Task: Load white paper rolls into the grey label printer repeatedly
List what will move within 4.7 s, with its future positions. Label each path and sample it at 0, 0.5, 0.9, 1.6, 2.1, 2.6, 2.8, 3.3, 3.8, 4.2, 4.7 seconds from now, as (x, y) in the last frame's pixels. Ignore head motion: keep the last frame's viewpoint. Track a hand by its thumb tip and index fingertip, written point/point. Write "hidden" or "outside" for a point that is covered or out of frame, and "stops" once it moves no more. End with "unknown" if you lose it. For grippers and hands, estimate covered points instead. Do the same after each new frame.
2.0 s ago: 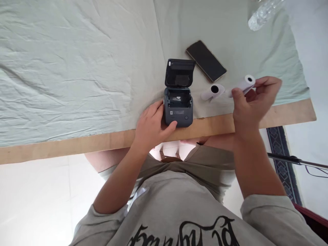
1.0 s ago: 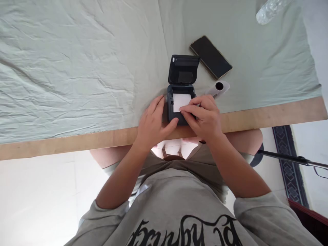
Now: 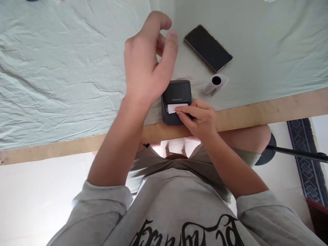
white paper roll with narrow core: (176, 108) hidden hidden hidden hidden hidden hidden hidden hidden (177, 98) (178, 89)
left hand: (174, 38)/(179, 38) (198, 66)/(192, 69) (197, 70)/(188, 83) (151, 86)/(148, 81) (170, 114)/(162, 95) (178, 127)/(160, 96) (179, 128)/(161, 95) (180, 129)/(163, 93) (177, 121)/(161, 94) (173, 118)/(161, 97) (164, 113)/(161, 96)
right hand: (179, 110)/(173, 112) (185, 112)/(186, 117) (189, 105)/(195, 117) (190, 106)/(190, 109) (189, 102)/(188, 110) (188, 101)/(192, 106) (190, 97)/(194, 105) (188, 93)/(194, 106) (184, 103)/(195, 101) (180, 85)/(182, 84) (182, 97)/(176, 85)

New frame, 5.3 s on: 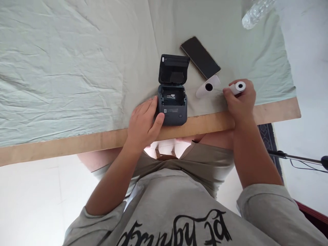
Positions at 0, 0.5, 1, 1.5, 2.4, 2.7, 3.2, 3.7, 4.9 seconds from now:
grey label printer: (173, 103) (174, 102) (172, 102) (172, 103) (173, 103) (173, 104) (171, 106) (172, 105) (174, 110)
white paper roll with wide black core: (206, 89) (206, 89) (200, 93) (203, 94) (205, 92) (204, 88) (174, 89) (172, 102) hidden
left hand: (163, 113)/(158, 96) (163, 112)/(159, 95) (163, 113)/(158, 97) (162, 113)/(158, 97) (163, 113)/(160, 97) (165, 115)/(159, 97) (165, 116)/(159, 98) (162, 92)/(153, 78) (190, 78)/(180, 90)
right hand: (223, 90)/(228, 88) (227, 89)/(233, 83) (195, 100)/(197, 90) (198, 98)/(202, 85) (198, 97)/(200, 83) (198, 97)/(209, 80) (177, 96)/(172, 89) (176, 110)/(173, 113) (206, 96)/(193, 114)

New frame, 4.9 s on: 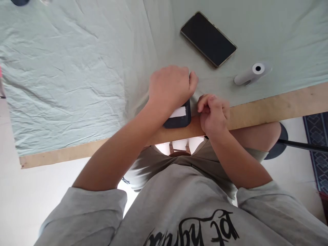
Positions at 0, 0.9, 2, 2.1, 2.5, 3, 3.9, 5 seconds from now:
grey label printer: (178, 109) (174, 105) (173, 105) (173, 104) (173, 105) (175, 104) (175, 108) (173, 106)
white paper roll with wide black core: hidden hidden hidden hidden hidden hidden (171, 104) (209, 84)
left hand: (192, 71)/(183, 86) (178, 126)/(160, 95) (180, 128)/(160, 95) (180, 128)/(160, 96) (181, 128)/(160, 97) (175, 122)/(160, 99) (171, 122)/(160, 100) (166, 124)/(159, 100)
right hand: (210, 94)/(197, 114) (189, 100)/(188, 91) (182, 106)/(184, 84) (182, 105)/(184, 84) (183, 104)/(184, 83) (181, 107)/(188, 83) (178, 100)/(170, 93) (203, 91)/(209, 75)

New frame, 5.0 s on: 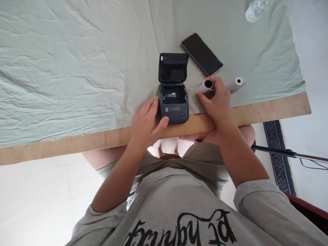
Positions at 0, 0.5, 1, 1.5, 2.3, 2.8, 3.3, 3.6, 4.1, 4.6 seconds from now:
white paper roll with narrow core: (235, 85) (233, 84) (238, 83) (185, 103) (170, 96) (175, 101) (176, 106) (175, 110) hidden hidden
left hand: (168, 116)/(159, 98) (168, 116)/(161, 96) (168, 116)/(161, 97) (170, 119)/(160, 98) (170, 119)/(160, 98) (167, 85)/(156, 70) (186, 42)/(180, 55) (189, 68)/(186, 78) (191, 73)/(186, 86) (170, 69)/(175, 68)
right hand: (198, 95)/(203, 82) (224, 89)/(239, 69) (227, 87)/(245, 78) (187, 107)/(183, 97) (175, 95)/(172, 98) (183, 107)/(176, 108) (181, 112)/(174, 114) (183, 112)/(177, 116) (190, 104)/(194, 113) (188, 103)/(192, 104)

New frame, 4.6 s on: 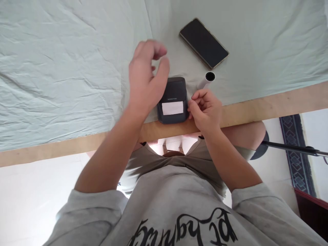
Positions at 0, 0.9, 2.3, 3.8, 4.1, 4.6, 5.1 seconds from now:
white paper roll with narrow core: hidden hidden (174, 102) (239, 82) (239, 78) (233, 78) (233, 78)
left hand: (164, 64)/(169, 63) (174, 126)/(158, 89) (168, 117)/(157, 95) (161, 118)/(158, 94) stops
right hand: (187, 101)/(191, 102) (188, 96)/(191, 106) (184, 90)/(192, 91) (230, 81)/(233, 80) (225, 84)/(234, 75) (218, 85)/(227, 64) (201, 89)/(203, 68)

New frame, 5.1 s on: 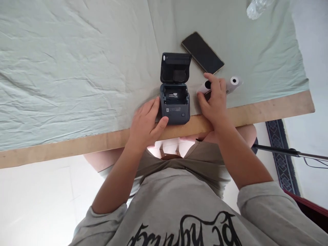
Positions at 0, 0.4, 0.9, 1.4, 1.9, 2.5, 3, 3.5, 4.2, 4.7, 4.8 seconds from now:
white paper roll with wide black core: (205, 87) (196, 88) (177, 86) (176, 98) (177, 102) (177, 109) hidden hidden hidden hidden hidden
left hand: (169, 116)/(162, 97) (168, 116)/(163, 97) (167, 115)/(162, 97) (166, 115)/(162, 98) (150, 47)/(169, 51) (185, 67)/(183, 74) (185, 73)/(181, 85) (190, 75)/(181, 88) (177, 123)/(161, 95) (178, 127)/(163, 94) (178, 128)/(163, 94)
right hand: (202, 93)/(203, 75) (197, 94)/(194, 84) (179, 92)/(173, 88) (179, 102)/(178, 105) (180, 112)/(177, 114) (179, 113)/(177, 116) (202, 99)/(204, 101) (202, 99)/(202, 103) (189, 96)/(190, 90) (187, 97)/(183, 82) (186, 99)/(183, 83)

